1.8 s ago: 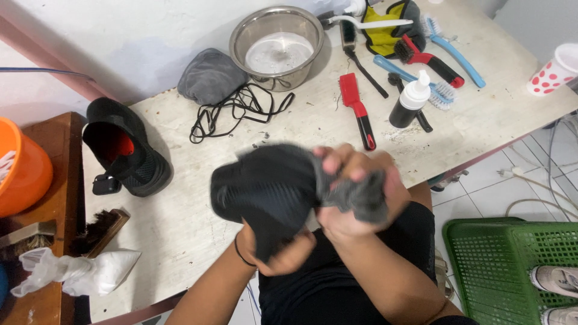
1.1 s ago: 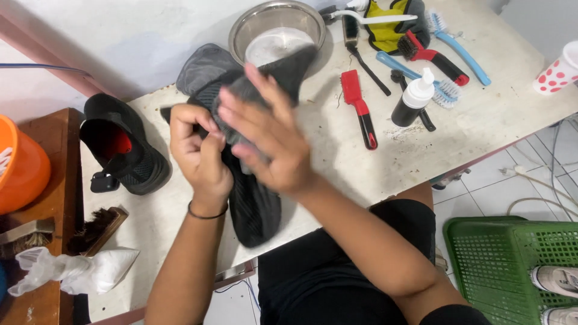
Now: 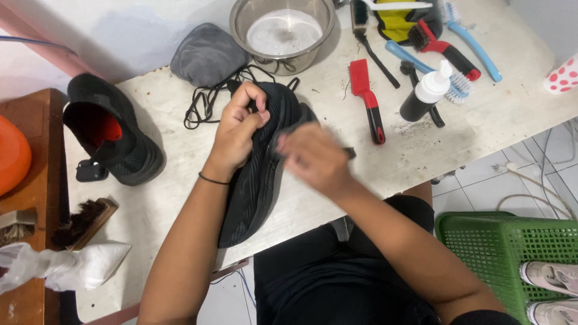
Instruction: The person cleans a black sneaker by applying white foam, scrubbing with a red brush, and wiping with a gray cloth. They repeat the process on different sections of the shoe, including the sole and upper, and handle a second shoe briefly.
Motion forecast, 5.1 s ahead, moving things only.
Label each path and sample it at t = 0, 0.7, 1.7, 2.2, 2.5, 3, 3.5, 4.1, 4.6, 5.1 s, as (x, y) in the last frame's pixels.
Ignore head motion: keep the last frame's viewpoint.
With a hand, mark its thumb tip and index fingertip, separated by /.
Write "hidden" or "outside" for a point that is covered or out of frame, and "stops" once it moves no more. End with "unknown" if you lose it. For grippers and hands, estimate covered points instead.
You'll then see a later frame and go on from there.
black sneaker: (257, 162) (254, 161) (246, 173) (241, 171) (235, 164) (211, 155) (244, 174) (243, 172) (240, 174) (245, 171)
gray wiping cloth: (307, 126) (293, 178) (271, 187) stops
red brush with black grip: (368, 99) (368, 99) (297, 19) (298, 10) (298, 5) (305, 19) (316, 122) (288, 151) (274, 185) (294, 122)
left hand: (262, 110)/(258, 107) (249, 98)/(242, 94) (267, 139)/(276, 111) (253, 137)/(267, 112) (241, 131)/(253, 107) (199, 121)/(196, 101) (255, 136)/(257, 119) (257, 126)/(249, 117) stops
right hand: (287, 149)/(282, 153) (293, 178)/(291, 171) (298, 28)/(298, 21) unknown

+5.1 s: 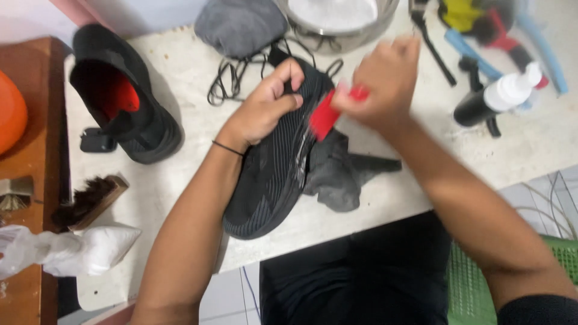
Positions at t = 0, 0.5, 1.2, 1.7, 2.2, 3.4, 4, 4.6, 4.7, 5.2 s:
black sneaker: (275, 152) (273, 150) (275, 145) (276, 150) (281, 150) (278, 136) (250, 126) (263, 137) (263, 136) (259, 127)
red brush with black grip: (339, 102) (312, 164) (327, 125) (317, 157) (329, 124) (330, 139) (311, 163) (283, 155) (292, 134) (283, 152)
left hand: (299, 99)/(293, 90) (292, 95)/(285, 85) (282, 92)/(277, 86) (299, 95)/(290, 85) (301, 90)/(303, 75) (323, 89)/(296, 22) (257, 65)/(287, 36) (285, 76)/(312, 60) (289, 77)/(312, 62) (275, 46)/(293, 43)
right hand: (338, 98)/(353, 107) (313, 132)/(332, 136) (331, 98)/(352, 111) (317, 116)/(331, 125) (328, 97)/(348, 113) (333, 116)/(351, 131) (317, 129)/(338, 145) (301, 111)/(317, 128) (312, 97)/(324, 121) (295, 107)/(312, 115)

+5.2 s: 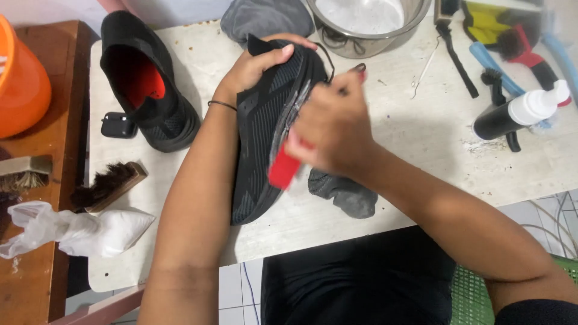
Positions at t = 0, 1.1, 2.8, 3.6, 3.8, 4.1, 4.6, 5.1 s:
black sneaker: (271, 128) (265, 129) (267, 125) (263, 126) stops
red brush with black grip: (294, 155) (302, 121) (308, 120) (294, 158) (297, 118) (294, 116) (308, 104) (303, 108)
left hand: (294, 50)/(312, 48) (286, 49)/(304, 42) (286, 46)/(304, 39) (274, 43)/(293, 36) (275, 42)/(290, 33) (268, 39)/(287, 28) (277, 44)/(293, 34) (282, 47)/(295, 38)
right hand: (309, 111)/(325, 121) (317, 70)/(331, 91) (316, 82)/(330, 103) (295, 107)/(305, 125) (309, 78)/(320, 97) (299, 86)/(311, 98) (307, 77)/(318, 91) (308, 76)/(318, 89)

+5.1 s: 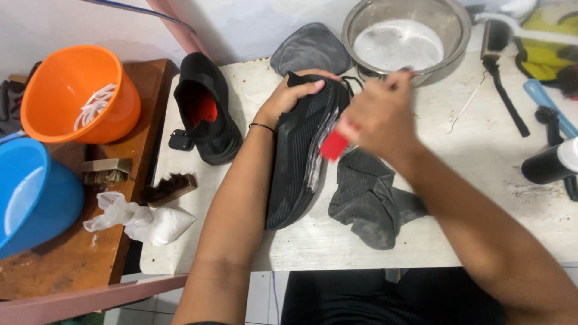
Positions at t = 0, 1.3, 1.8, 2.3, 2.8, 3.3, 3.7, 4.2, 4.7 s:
black sneaker: (301, 152) (274, 163) (292, 163) (301, 166) (305, 167) (301, 165) (302, 168) (299, 167) (299, 174)
red brush with black grip: (341, 137) (374, 137) (451, 161) stops
foam pump bottle: (554, 162) (554, 162) (554, 162) (542, 188) (345, 180) (331, 232) (486, 124) (498, 140) (498, 140)
left hand: (326, 84)/(339, 76) (270, 89)/(295, 76) (303, 88)/(326, 84) (310, 85)/(333, 80) (314, 90)/(338, 85) (309, 90)/(333, 84) (312, 90)/(336, 84) (308, 87)/(335, 86) (324, 98)/(347, 98)
right hand: (347, 110)/(357, 121) (382, 146)/(382, 128) (479, 158)/(534, 153) (499, 197)/outside (344, 197)/(335, 163) (335, 240)/(320, 213) (452, 136)/(524, 86) (501, 156)/outside (450, 181)/(458, 157)

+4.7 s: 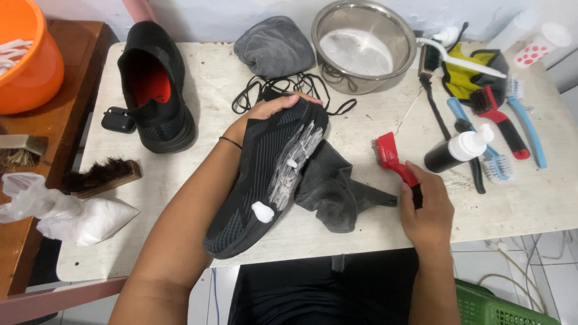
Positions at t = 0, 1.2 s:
right hand: (404, 184)/(409, 164) outside

